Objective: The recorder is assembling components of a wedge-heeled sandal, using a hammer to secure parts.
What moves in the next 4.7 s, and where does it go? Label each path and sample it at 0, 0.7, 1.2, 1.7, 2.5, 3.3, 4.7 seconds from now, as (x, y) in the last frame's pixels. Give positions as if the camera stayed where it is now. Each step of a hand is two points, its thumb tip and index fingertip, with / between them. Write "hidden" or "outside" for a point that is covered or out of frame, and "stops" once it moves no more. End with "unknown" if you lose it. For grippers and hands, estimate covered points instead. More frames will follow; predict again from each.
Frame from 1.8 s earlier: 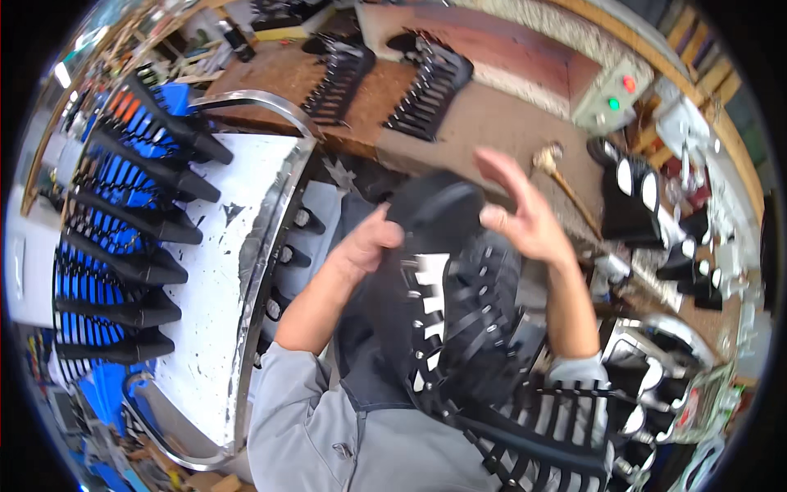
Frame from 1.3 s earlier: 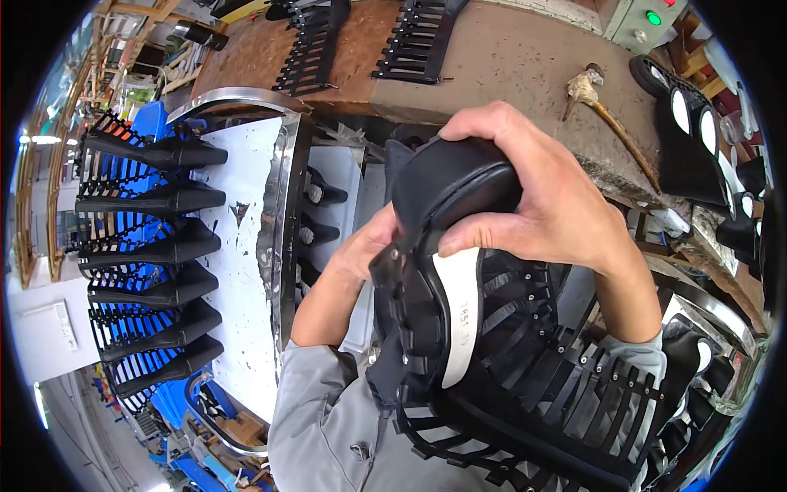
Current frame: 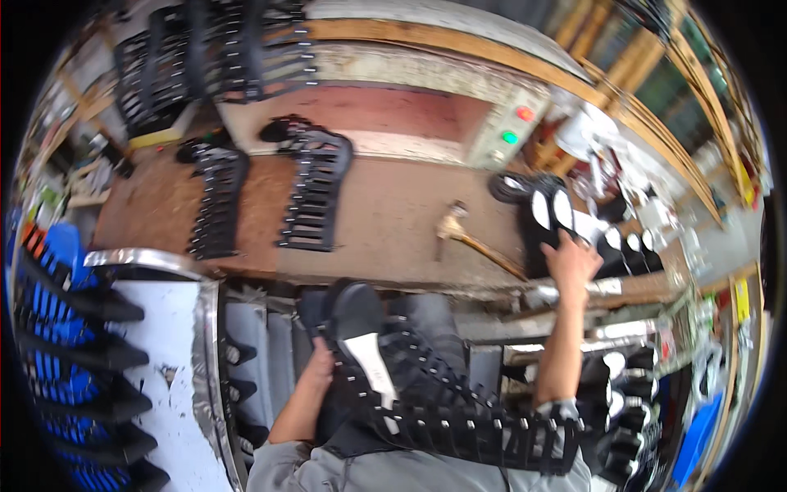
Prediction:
black wedge gladiator sandal: (412, 387) (398, 357) (365, 351) (409, 376) (391, 422) (384, 422) (378, 414)
black wedge sole with white top: (564, 224) (439, 162) (370, 104) (389, 121) stops
wooden-handled hammer: (477, 245) (477, 245) (477, 245) (465, 230) (421, 388) (449, 358) (462, 395)
left hand: (330, 334)/(343, 319) (301, 326)/(327, 309) (269, 342)/(283, 327) (305, 358)/(327, 347) (329, 424)/(334, 365) (351, 372)/(350, 316) (356, 419)/(332, 339)
right hand: (546, 249)/(567, 236) (478, 187)/(482, 169) (408, 113)/(409, 96) (457, 236)/(444, 218) (403, 414)/(377, 396) (434, 390)/(406, 386) (429, 421)/(413, 399)

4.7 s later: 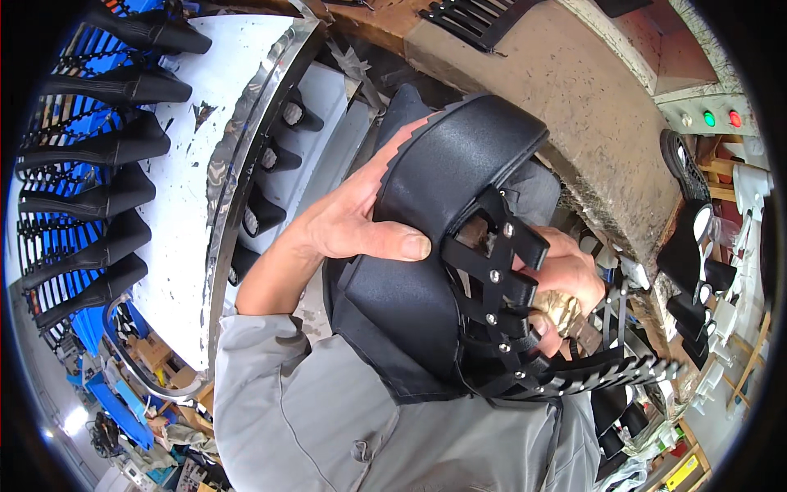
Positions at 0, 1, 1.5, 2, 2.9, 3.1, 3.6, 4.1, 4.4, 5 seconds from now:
black wedge gladiator sandal: (455, 264) (553, 254) (556, 363) (617, 241) (525, 230) (526, 238) (508, 224) (513, 226) (520, 250) (484, 228)
wooden-handled hammer: (559, 314) hidden hidden (578, 298) (571, 344) (552, 285) (577, 340) (542, 301) (538, 314) (530, 338)
left hand: (430, 255)/(450, 129) (445, 273)/(454, 198) (446, 367)/(477, 296) (529, 280)/(532, 197) (517, 134)/(502, 180) (532, 145)/(513, 177) (496, 95)/(493, 150) (410, 208)/(443, 188) (420, 216)/(451, 214) (377, 198)/(426, 195)
right hand: (516, 322)/(522, 278) (506, 262)/(498, 224) (597, 422)/(597, 391) (609, 291)/(559, 250) (552, 356)/(534, 322) (567, 326)/(551, 291) (546, 346)/(547, 309) (560, 337)/(511, 303) (522, 361)/(504, 341) (506, 374)/(485, 344)

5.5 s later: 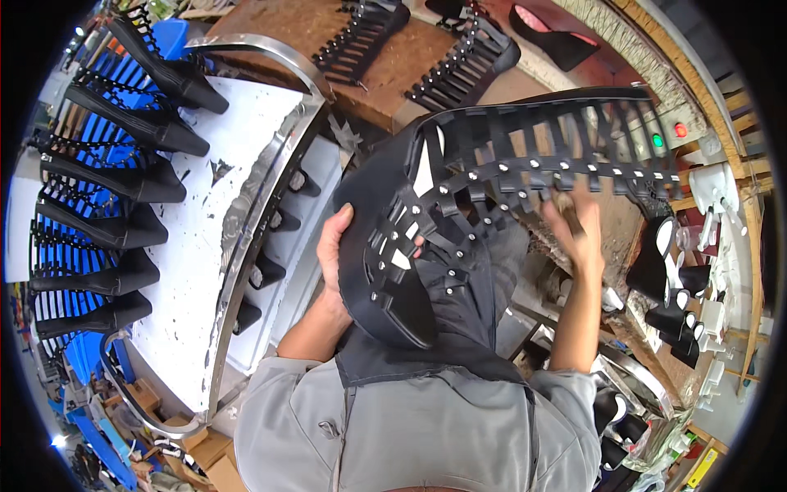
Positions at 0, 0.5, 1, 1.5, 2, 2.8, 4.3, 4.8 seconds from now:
black wedge gladiator sandal: (443, 197) (499, 259) (521, 288) (521, 242) (442, 313) (405, 300) (455, 213) (373, 246)
wooden-handled hammer: (569, 219) (594, 230) stops
left hand: (341, 203)/(399, 199) (397, 222)/(438, 216) (434, 216)/(437, 229) (444, 204)/(432, 205) (412, 226)/(448, 209) (403, 302)/(437, 251) (428, 402)/(434, 298) (423, 415)/(328, 305)
right hand: (547, 209)/(554, 198) (494, 276)/(506, 263) (457, 288)/(461, 277) (448, 250)/(443, 242) (469, 242)/(472, 196) (445, 306)/(471, 243) (513, 155)/(494, 146) (477, 177)/(447, 163)

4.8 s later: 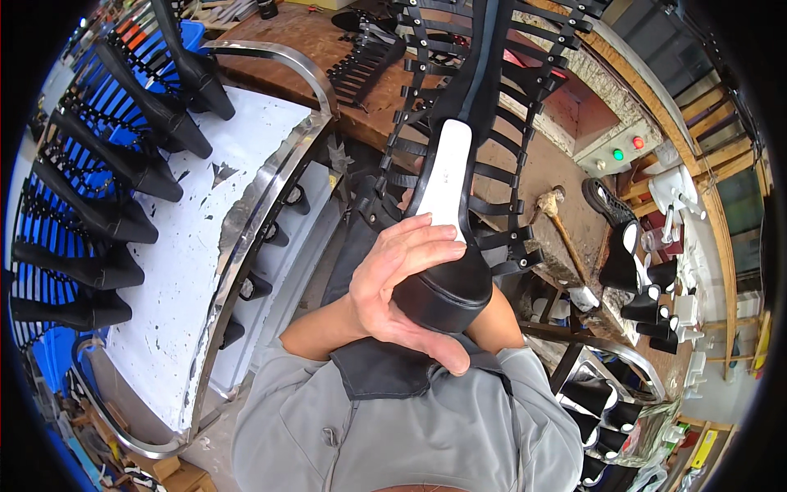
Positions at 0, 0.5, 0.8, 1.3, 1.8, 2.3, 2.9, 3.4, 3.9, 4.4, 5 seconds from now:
black wedge gladiator sandal: (449, 178) (440, 164) (497, 163) (282, 231) (157, 426) (70, 374) (71, 341) stops
black strappy sandal upper: (455, 96) (455, 96) (455, 96) (455, 96) (455, 96) (455, 96) (455, 96) (455, 96) (455, 96) (459, 95) (425, 98)
black strappy sandal upper: outside outside outside outside outside outside outside outside outside (619, 138) (545, 120)
left hand: (456, 377)/(407, 231) (451, 346)/(431, 259) (358, 214)/(355, 165) (317, 191)/(327, 175) (272, 349)/(209, 334) (111, 355)/(104, 370) (132, 290)/(116, 291) outside outside (470, 42)/(454, 37) (396, 43)/(403, 49)
right hand: (468, 185)/(441, 176) (455, 175)/(422, 164) (500, 200)/(480, 174) (408, 256)/(393, 202) (282, 314)/(247, 291) (290, 281)/(276, 268) (329, 240)/(321, 229) (455, 176)/(447, 159) (552, 95)/(558, 79) (638, 171)/(643, 161) (557, 129)/(542, 128)

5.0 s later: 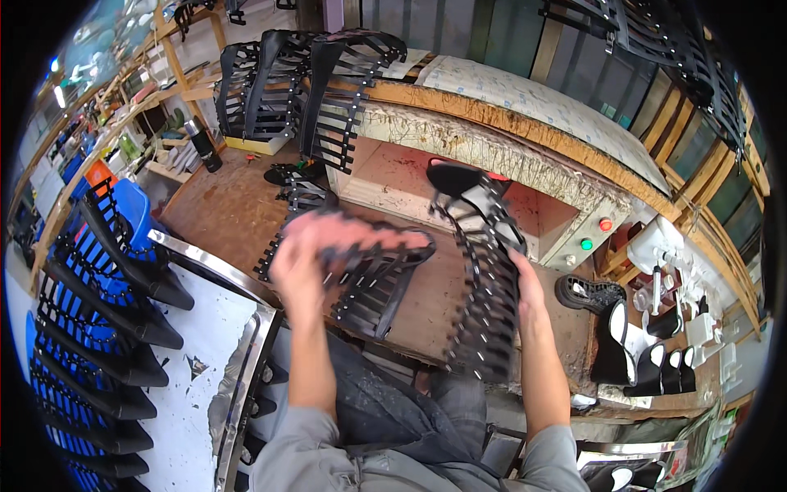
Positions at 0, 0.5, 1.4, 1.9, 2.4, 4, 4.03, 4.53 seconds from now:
black wedge sole with white top: (482, 182) (482, 182) (483, 231) (461, 345) (455, 313) (473, 328) (473, 329) (481, 325)
black strappy sandal upper: (363, 264) (382, 405) (415, 409) (417, 378) (583, 393) (511, 432) (510, 432) (492, 441)
black strappy sandal upper: (486, 271) (398, 245) stops
left hand: (309, 228)/(319, 230) (369, 384)/(347, 380) (402, 395)/(387, 354) (427, 397)/(400, 346) (411, 308)/(384, 296) (490, 334)/(493, 286) (490, 334)/(493, 286) (489, 328)/(492, 294)
right hand: (510, 251)/(495, 253) (420, 225)/(433, 230) (505, 243)/(515, 229) (440, 434)/(467, 389) (550, 339)/(561, 345) (508, 383)/(505, 366) stops

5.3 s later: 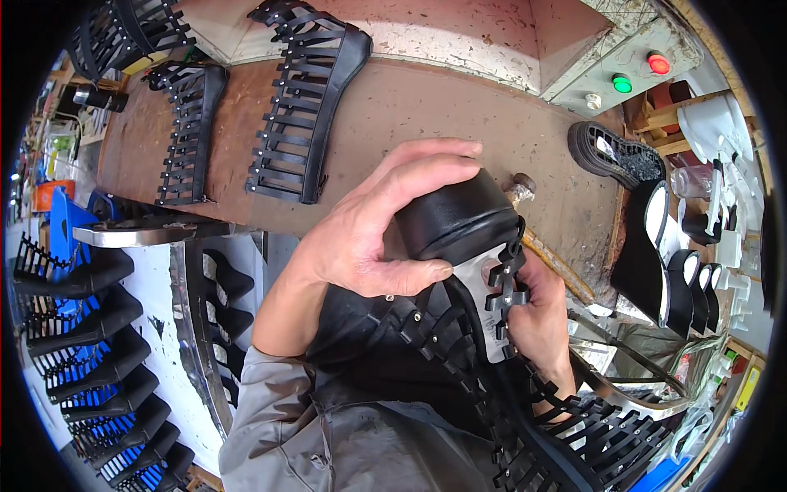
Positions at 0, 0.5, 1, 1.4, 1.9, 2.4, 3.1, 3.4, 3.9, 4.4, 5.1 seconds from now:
black wedge sole with white top: (443, 246) (449, 251) (439, 261) (438, 259) (427, 297) (356, 433) (356, 403) (346, 416) (360, 438) (367, 450) (379, 433)
black strappy sandal upper: (504, 369) (493, 385) (495, 407) (549, 362) (564, 320) outside (422, 471) (433, 469) (438, 483) outside outside
left hand: (442, 278)/(469, 167) (448, 286)/(453, 174) (456, 277)/(448, 212) (426, 204)/(396, 156) (368, 354)/(346, 335) (340, 453)/(368, 392) (353, 408)/(370, 368) (346, 460)/(376, 384) (362, 478)/(390, 416) outside/(403, 429) (392, 460)/(387, 413)
right hand: (506, 297)/(495, 267) (495, 307)/(496, 275) (476, 316)/(482, 285) (569, 323)/(536, 320) (553, 268)/(544, 246) (382, 483)/(375, 459) (387, 425)/(403, 415) (397, 427)/(407, 420) (411, 442)/(422, 431) (418, 444)/(432, 436) (393, 435)/(381, 382)

